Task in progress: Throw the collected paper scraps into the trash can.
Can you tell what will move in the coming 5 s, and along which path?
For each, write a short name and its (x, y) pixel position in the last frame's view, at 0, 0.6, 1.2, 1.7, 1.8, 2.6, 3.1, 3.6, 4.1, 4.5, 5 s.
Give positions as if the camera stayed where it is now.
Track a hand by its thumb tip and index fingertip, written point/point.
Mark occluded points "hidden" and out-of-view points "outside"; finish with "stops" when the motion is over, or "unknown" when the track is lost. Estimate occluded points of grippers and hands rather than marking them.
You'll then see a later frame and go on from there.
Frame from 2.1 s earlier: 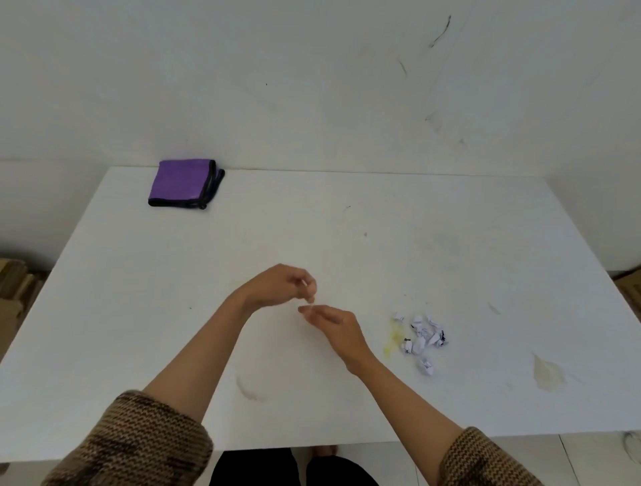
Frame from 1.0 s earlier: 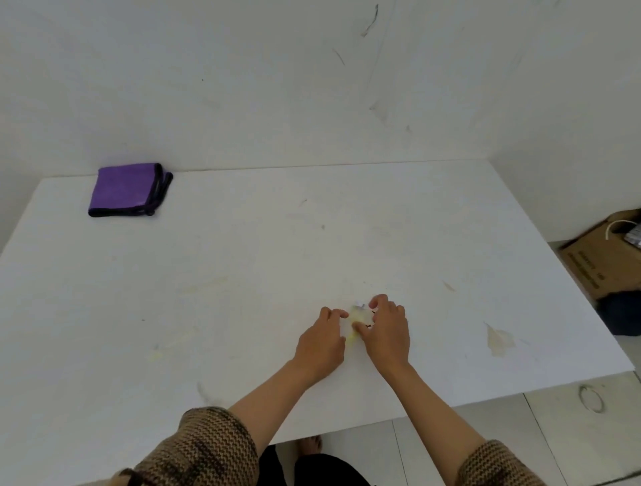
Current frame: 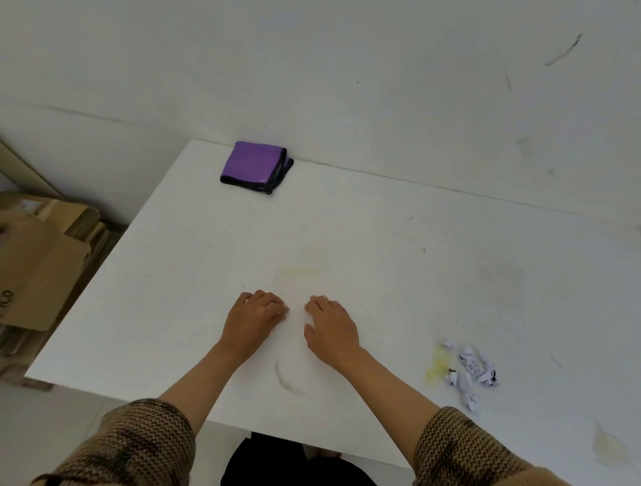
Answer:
left hand: (280, 316)/(281, 317) (255, 313)/(272, 313) (374, 284)/(378, 287) (420, 353)/(423, 338) (421, 359)/(429, 343) (299, 276)/(295, 260) (287, 279)/(285, 262) (301, 280)/(310, 267) (422, 346)/(427, 330) (444, 360)/(447, 359) (443, 370)/(445, 359)
right hand: (310, 319)/(309, 296) (314, 323)/(308, 305) (373, 304)/(361, 295) (434, 368)/(433, 372) (435, 373)/(434, 377) (320, 274)/(328, 260) (323, 265)/(323, 269) (314, 267)/(307, 276) (437, 339)/(437, 342) (462, 380)/(459, 341) (465, 374)/(456, 355)

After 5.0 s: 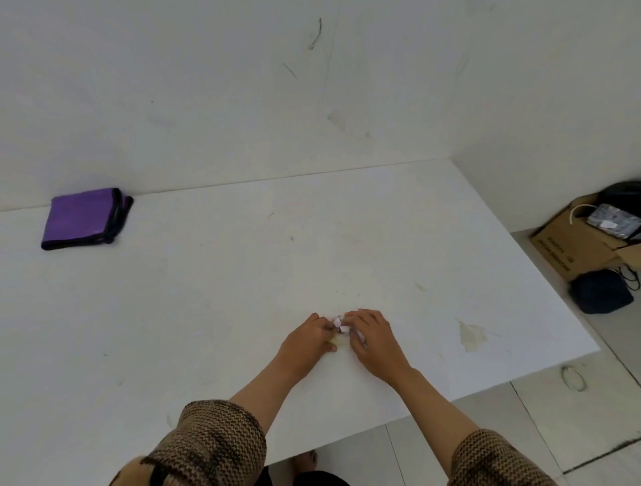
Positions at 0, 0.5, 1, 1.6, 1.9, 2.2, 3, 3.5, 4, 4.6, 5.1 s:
crumpled white paper scraps: (346, 327) hidden hidden (360, 334) (366, 323) (363, 334) (391, 327) (370, 332) (335, 318) (329, 312) (345, 325)
small translucent yellow wrapper: (335, 341) (335, 341) (335, 341) (318, 358) (311, 354) (320, 341) (335, 354) (322, 347) (293, 305) (305, 281) (327, 280)
left hand: (334, 339)/(336, 328) (323, 359)/(329, 354) (319, 342)/(316, 345) (313, 357)/(315, 363) (299, 354)/(303, 358) (316, 342)/(317, 327) (325, 349)/(334, 345) (316, 344)/(327, 347) (289, 309)/(291, 308) (295, 289)/(305, 284) (322, 280)/(307, 271)
right hand: (352, 334)/(340, 321) (343, 334)/(333, 319) (360, 324)/(367, 332) (353, 330)/(345, 323) (364, 316)/(356, 314) (373, 324)/(371, 332) (380, 312)/(383, 338) (352, 323)/(346, 329) (307, 310)/(305, 308) (308, 287)/(305, 293) (325, 283)/(328, 295)

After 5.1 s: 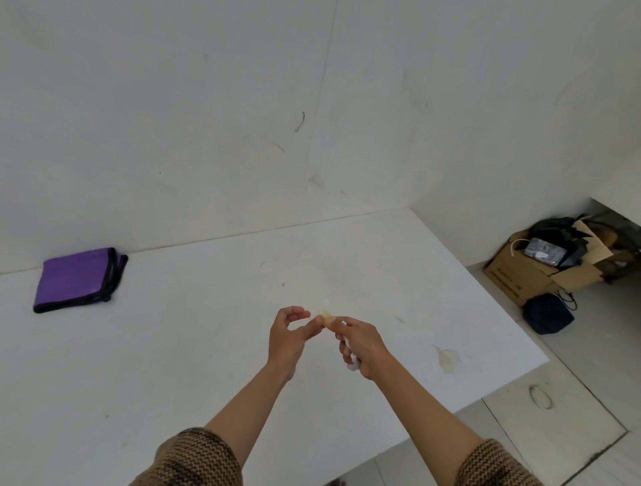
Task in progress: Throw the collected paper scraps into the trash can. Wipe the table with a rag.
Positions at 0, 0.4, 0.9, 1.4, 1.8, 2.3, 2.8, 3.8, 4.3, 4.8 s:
crumpled white paper scraps: (350, 353) (373, 332) (480, 293) (542, 273) (549, 262) (536, 294) (515, 300) hidden hidden hidden
small translucent yellow wrapper: (325, 318) (348, 303) (433, 282) (471, 267) (499, 270) (504, 304) hidden hidden hidden hidden
left hand: (322, 318)/(306, 311) (351, 299)/(326, 270) (428, 281)/(427, 282) (469, 269)/(469, 269) (495, 272)/(496, 276) (500, 280)/(497, 281) (506, 282)/(496, 284) (494, 287)/(490, 269) (401, 285)/(396, 263) (285, 300)/(275, 275)
right hand: (325, 320)/(328, 330) (349, 303)/(344, 306) (434, 284)/(438, 289) (499, 268)/(501, 273) (506, 268)/(504, 270) (510, 306)/(509, 308) (497, 315)/(495, 316) (508, 291)/(528, 278) (421, 286)/(444, 264) (310, 299)/(328, 266)

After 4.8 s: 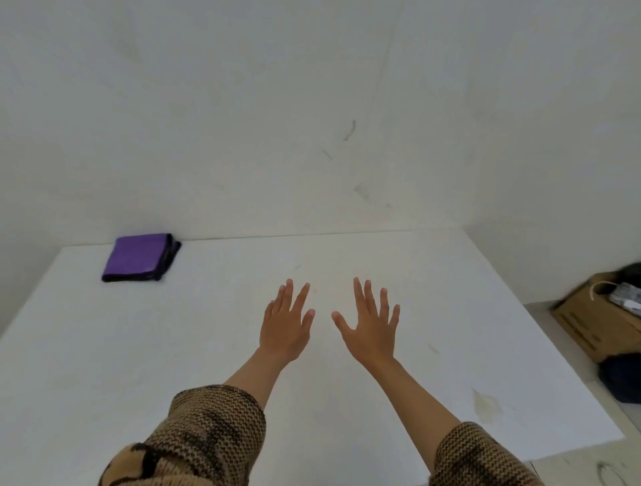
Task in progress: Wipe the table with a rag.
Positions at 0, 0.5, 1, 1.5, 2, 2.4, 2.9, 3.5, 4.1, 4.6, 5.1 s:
purple rag with black trim: (140, 258) (140, 258) (140, 258) (154, 262) (158, 284) (230, 327) (256, 364) (235, 319) (260, 269) (147, 267) (125, 324)
left hand: (310, 307)/(304, 280) (232, 320)/(216, 294) (139, 278)/(119, 256) (124, 264)/(98, 252) (130, 270)/(130, 268) (202, 317)/(193, 303) (184, 362)/(166, 349) (117, 333)/(111, 317) (109, 291)/(71, 281) (56, 306)/(43, 294) outside
right hand: (334, 310)/(358, 279) (269, 316)/(286, 279) (153, 280)/(172, 249) (147, 259)/(173, 243) (157, 267)/(155, 267) (237, 305)/(246, 283) (232, 378)/(241, 349) (186, 329)/(203, 311) (216, 262)/(233, 248) (105, 260)/(108, 250) (77, 340)/(75, 322)

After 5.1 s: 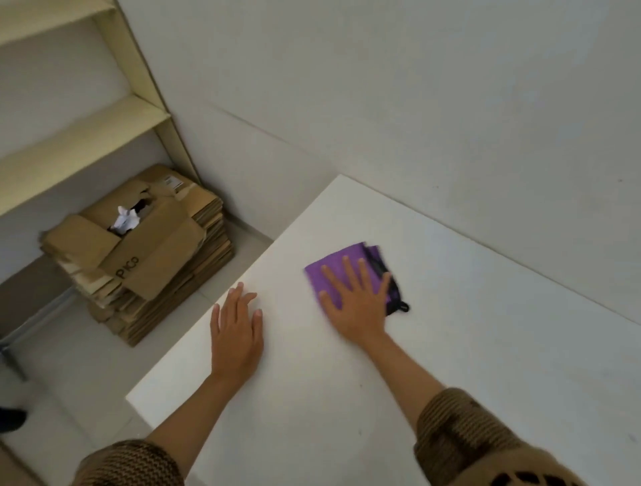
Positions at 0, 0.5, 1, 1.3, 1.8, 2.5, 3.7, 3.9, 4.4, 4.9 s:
purple rag with black trim: (353, 284) (223, 395) (216, 409) (378, 418) outside (465, 379) (566, 312) outside (625, 478) outside
left hand: (257, 312)/(256, 298) (161, 388)/(147, 360) (156, 411)/(145, 382) (265, 428)/(261, 385) outside/(429, 485) (491, 407)/(463, 357) (594, 341)/(591, 310) outside outside outside
right hand: (327, 291)/(330, 268) (183, 455)/(168, 411) (167, 477)/(169, 411) (348, 427)/(352, 385) outside outside/(609, 464) outside outside outside outside

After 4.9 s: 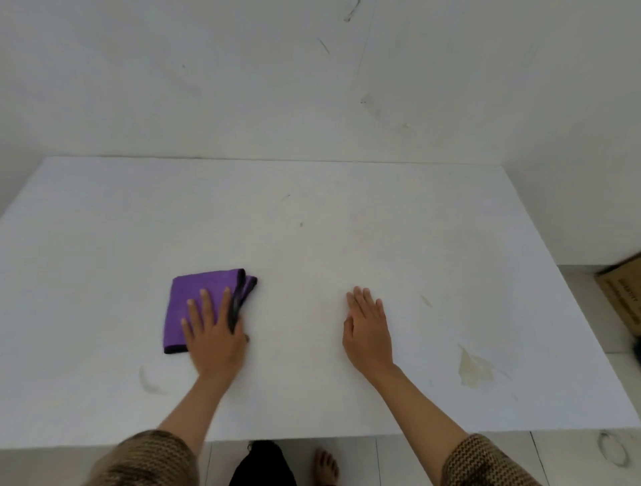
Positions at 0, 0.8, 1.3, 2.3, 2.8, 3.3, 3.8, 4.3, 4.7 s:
purple rag with black trim: (206, 310) (342, 357) (341, 335) (345, 252) (327, 193) (394, 196) (468, 244) (521, 302) (433, 329)
left hand: (238, 320)/(225, 299) (372, 391)/(359, 352) (380, 341)/(354, 315) (310, 231)/(310, 220) (311, 182)/(308, 168) (368, 201)/(373, 185) (396, 247)/(393, 227) (385, 302)/(378, 279) (366, 339)/(355, 310)
right hand: (353, 315)/(351, 290) (395, 344)/(391, 313) (420, 334)/(432, 304) (318, 269)/(321, 255) (298, 215)/(300, 195) (368, 207)/(374, 189) (438, 242)/(445, 228) (486, 292)/(491, 275) (412, 354)/(404, 328)

